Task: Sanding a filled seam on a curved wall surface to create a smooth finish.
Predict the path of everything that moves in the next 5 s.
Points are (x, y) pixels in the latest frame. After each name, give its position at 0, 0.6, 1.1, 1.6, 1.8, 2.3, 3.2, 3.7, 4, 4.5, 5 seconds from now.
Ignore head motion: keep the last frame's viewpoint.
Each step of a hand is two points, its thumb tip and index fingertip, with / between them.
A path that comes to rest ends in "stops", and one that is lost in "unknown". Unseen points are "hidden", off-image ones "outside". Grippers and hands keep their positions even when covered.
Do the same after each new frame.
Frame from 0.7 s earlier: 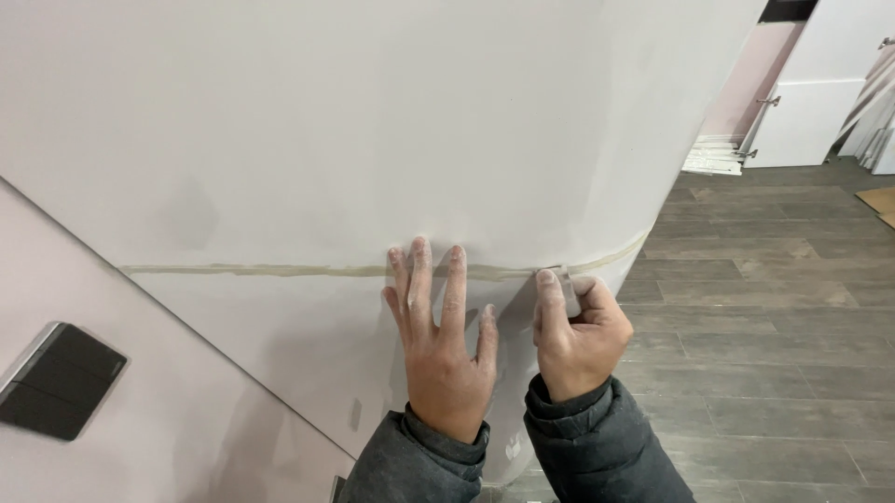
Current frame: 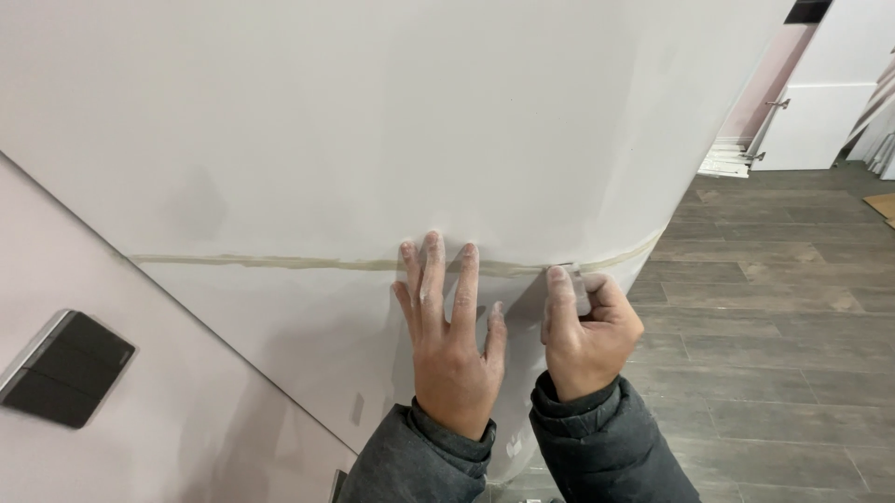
small folded gray sandpaper: (576, 289) (560, 286) (566, 287) (546, 291) (549, 291) (568, 289) (593, 285) (604, 286) (575, 296) (591, 295) (588, 294)
right hand: (558, 270)/(556, 305) (536, 275)/(539, 285) (544, 273)/(548, 300) (521, 279)/(526, 287) (522, 278)/(526, 286) (540, 273)/(544, 282) (569, 275)/(577, 302) (582, 272)/(587, 305) (548, 285)/(554, 306) (561, 278)/(572, 312) (564, 278)/(567, 307)

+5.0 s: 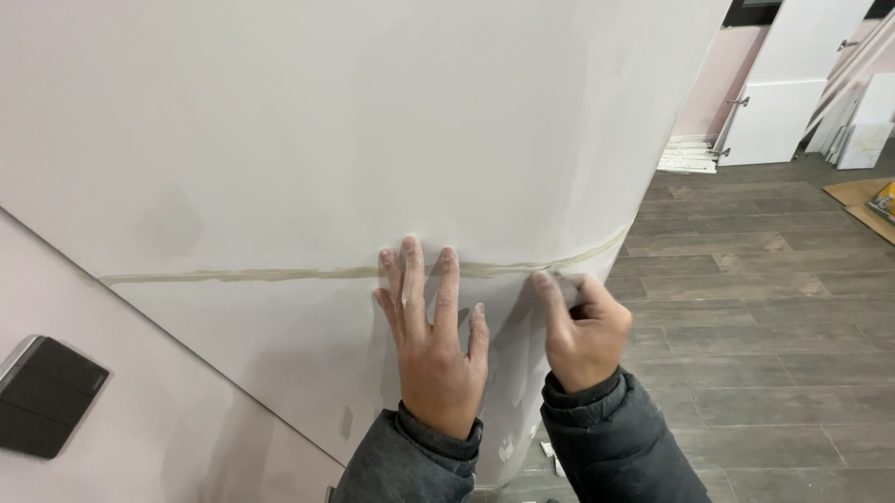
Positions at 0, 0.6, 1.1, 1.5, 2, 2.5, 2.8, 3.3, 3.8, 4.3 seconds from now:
small folded gray sandpaper: (565, 289) (559, 291) (549, 295) (553, 294) (569, 288) (582, 328) (611, 333) (624, 344) (588, 350) (562, 356)
left hand: (469, 307)/(451, 253) (469, 307)/(451, 255) (472, 308)/(451, 255) (475, 307)/(452, 255) (477, 308)/(452, 255) (540, 342)/(514, 300) (600, 340)/(600, 340) (619, 357)/(609, 352) (588, 358)/(566, 335) (555, 350)/(540, 325)
right hand: (541, 276)/(545, 304) (538, 274)/(541, 308) (522, 282)/(528, 289) (525, 279)/(533, 289) (543, 276)/(555, 300) (575, 329)/(568, 332) (600, 340)/(593, 324) (616, 351)/(617, 336) (585, 364)/(587, 317) (567, 348)/(572, 341)

